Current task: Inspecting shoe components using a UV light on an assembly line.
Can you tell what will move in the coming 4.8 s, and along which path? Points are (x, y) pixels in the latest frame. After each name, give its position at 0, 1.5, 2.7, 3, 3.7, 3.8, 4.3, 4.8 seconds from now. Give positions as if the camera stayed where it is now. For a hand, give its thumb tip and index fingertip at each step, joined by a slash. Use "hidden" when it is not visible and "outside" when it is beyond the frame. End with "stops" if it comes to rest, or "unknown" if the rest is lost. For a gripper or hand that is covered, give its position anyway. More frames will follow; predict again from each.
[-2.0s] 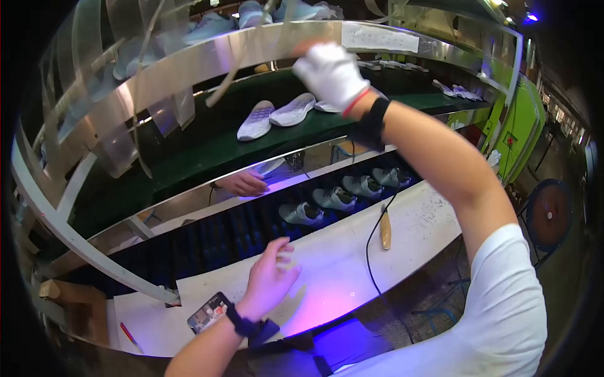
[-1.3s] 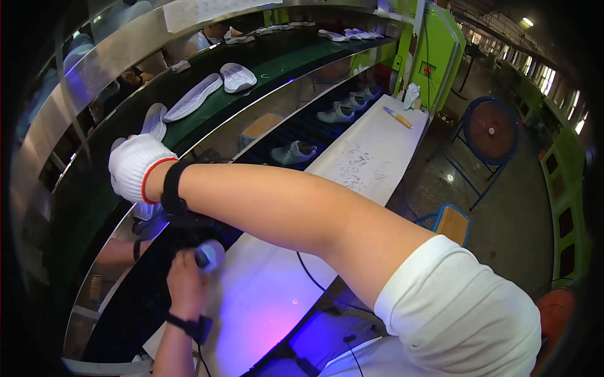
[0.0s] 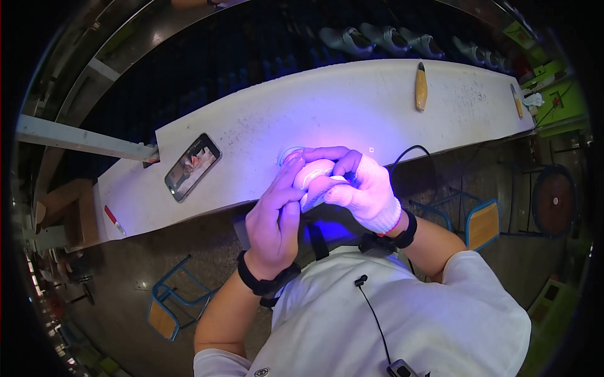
light blue shoe upper: (310, 170) (269, 193) (317, 175) (334, 167) (297, 161) (298, 160) (294, 125) (367, 142)
white shoe sole: (319, 190) (279, 224) (338, 202) (347, 198) (329, 153) (323, 147) (310, 121) hidden
left hand: (308, 207)/(300, 194) (278, 226)/(254, 189) (339, 207)/(321, 202) (353, 209)/(328, 191) (322, 187)/(313, 133) (330, 178)/(303, 132) (312, 143)/(291, 121) (359, 187)/(338, 144)
right hand: (329, 195)/(334, 183) (289, 216)/(295, 195) (326, 220)/(326, 178) (346, 213)/(354, 184) (334, 155)/(318, 128) (295, 158)/(295, 132) (286, 91)/(284, 104) (373, 116)/(329, 118)

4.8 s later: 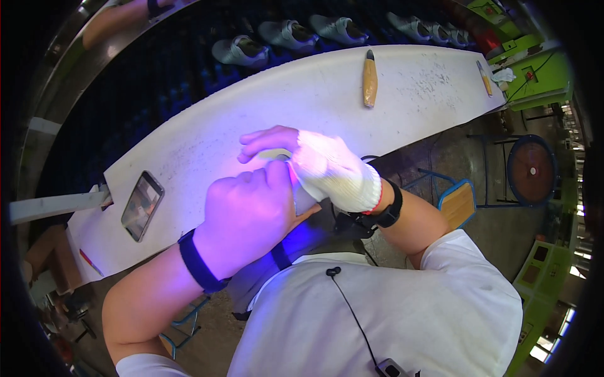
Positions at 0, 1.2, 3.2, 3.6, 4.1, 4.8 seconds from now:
light blue shoe upper: (294, 184) (239, 185) hidden hidden hidden hidden
light blue shoe upper: (240, 52) (240, 52) (240, 52) (240, 52) (230, 86) (216, 157)
left hand: (306, 214)/(273, 176) (221, 182)/(219, 174) (213, 197)/(210, 186) (207, 158)/(199, 149) (233, 61)/(200, 76) (228, 175)/(211, 155)
right hand: (298, 153)/(254, 154) (260, 207)/(258, 169) unknown

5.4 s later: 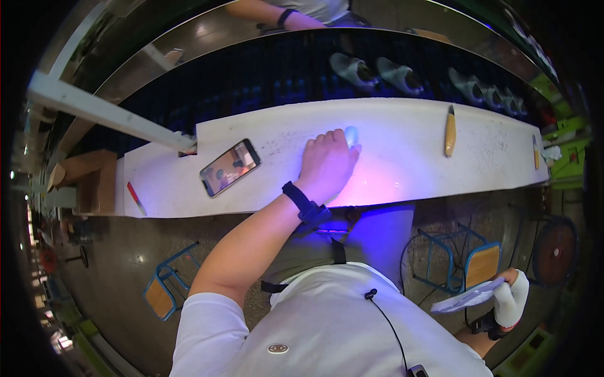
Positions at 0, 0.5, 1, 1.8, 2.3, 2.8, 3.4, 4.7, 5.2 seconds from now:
light blue shoe upper: (350, 138) (368, 169) (361, 182) (361, 196) (343, 193) (324, 199) (314, 204) (377, 200) (400, 196)
white shoe sole: (467, 297) (396, 196) (372, 208) (371, 219) (353, 219) (324, 223) (320, 223) (382, 226) (404, 208)
left hand: (359, 151)/(341, 144) (371, 179)/(364, 152) (347, 205)/(350, 195) (361, 233)/(346, 220) (332, 216)/(338, 208) (329, 244)/(314, 205) (315, 232)/(297, 198) (378, 232)/(365, 217) (386, 218)/(390, 195)
right hand: (500, 278)/(496, 279) (424, 193)/(419, 184) (379, 211)/(383, 205) (365, 229)/(381, 215) (341, 231)/(365, 212) (335, 220)/(344, 208) (321, 231)/(334, 209) (375, 242)/(391, 213) (407, 216)/(411, 193)

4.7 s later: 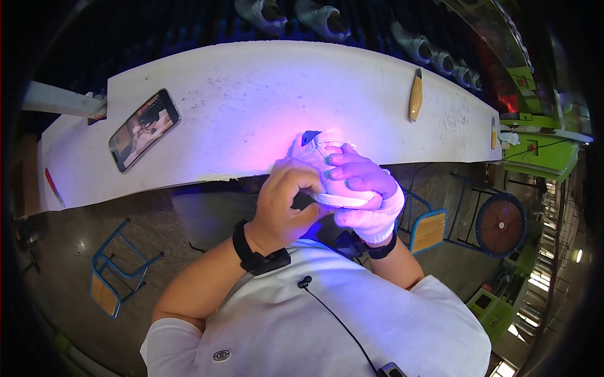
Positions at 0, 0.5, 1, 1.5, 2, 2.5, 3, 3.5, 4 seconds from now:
light blue shoe upper: (328, 165) (353, 158) (291, 129) (296, 91) (341, 172) (263, 147) hidden hidden hidden
light blue shoe upper: (261, 13) (261, 13) (261, 13) (261, 13) (261, 13) (261, 13) (221, 15) (211, 36) (282, 106)
white shoe sole: (340, 201) (354, 176) (321, 128) (321, 100) (357, 170) (269, 168) hidden hidden hidden
left hand: (330, 204)/(313, 186) (336, 184)/(343, 158) (312, 165)/(297, 117) (307, 121)/(290, 91) (323, 192)/(334, 141) (267, 178)/(245, 139) (234, 11)/(208, 10) (228, 25)/(223, 21) (263, 119)/(265, 87)
right hand: (329, 220)/(350, 183) (361, 182)/(367, 155) (301, 131)/(301, 101) (315, 50)/(300, 58) (374, 160)/(330, 127) (285, 179)/(285, 129) unknown

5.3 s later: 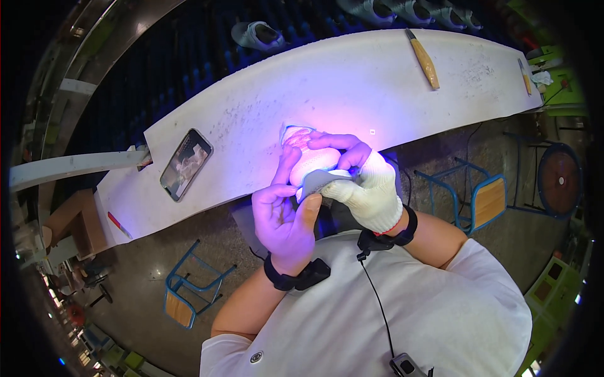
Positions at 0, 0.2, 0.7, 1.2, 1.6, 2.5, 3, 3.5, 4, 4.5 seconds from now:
light blue shoe upper: (308, 158) (308, 163) (294, 161) (272, 175) (272, 182) (334, 159) (353, 150) (358, 142) (315, 131) (285, 101)
white shoe sole: (321, 181) (320, 190) (290, 204) (283, 206) (282, 214) (356, 186) (359, 181) (369, 163) (349, 112) (305, 100)
left hand: (319, 199)/(290, 186) (312, 201)/(283, 192) (265, 193)/(277, 178) (283, 217)/(255, 180) (283, 210)/(249, 172) (353, 194)/(330, 186) (369, 182)/(343, 164) (350, 168)/(341, 141) (336, 164)/(307, 122) (309, 122)/(290, 97)
right hand: (322, 186)/(336, 174) (320, 194)/(339, 179) (309, 203)/(313, 176) (289, 203)/(299, 173) (289, 202)/(297, 184) (341, 202)/(343, 161) (369, 182)/(377, 154) (389, 160)/(391, 136) (308, 127)/(306, 104) (278, 62)/(278, 77)

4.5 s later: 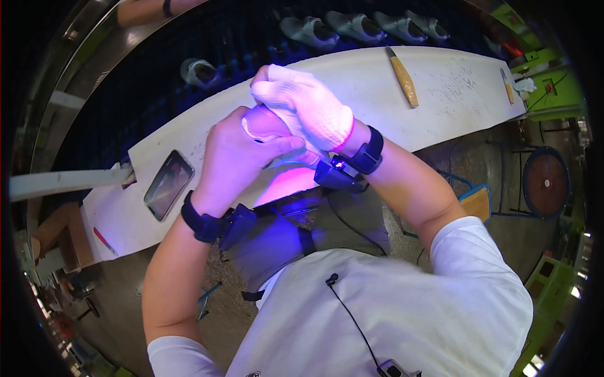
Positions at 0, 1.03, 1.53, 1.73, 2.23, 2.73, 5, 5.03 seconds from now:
light blue shoe upper: (266, 125) (280, 180) hidden hidden hidden hidden hidden hidden
light blue shoe upper: (200, 74) (200, 74) (186, 87) (192, 78) (258, 107) (286, 121) (247, 211) (247, 211)
white shoe sole: (288, 121) (301, 191) hidden hidden hidden hidden hidden hidden
white shoe sole: hidden hidden outside outside outside (367, 144) (259, 234) (260, 233)
left hand: (290, 145)/(272, 120) (292, 197)/(271, 174) (194, 72)/(173, 77) (215, 67)/(184, 82) (247, 114)/(247, 108) (292, 137)/(275, 129) (255, 239)/(233, 208) (255, 236)/(232, 202)
right hand: (259, 87)/(259, 101) (304, 198)/(292, 146) unknown

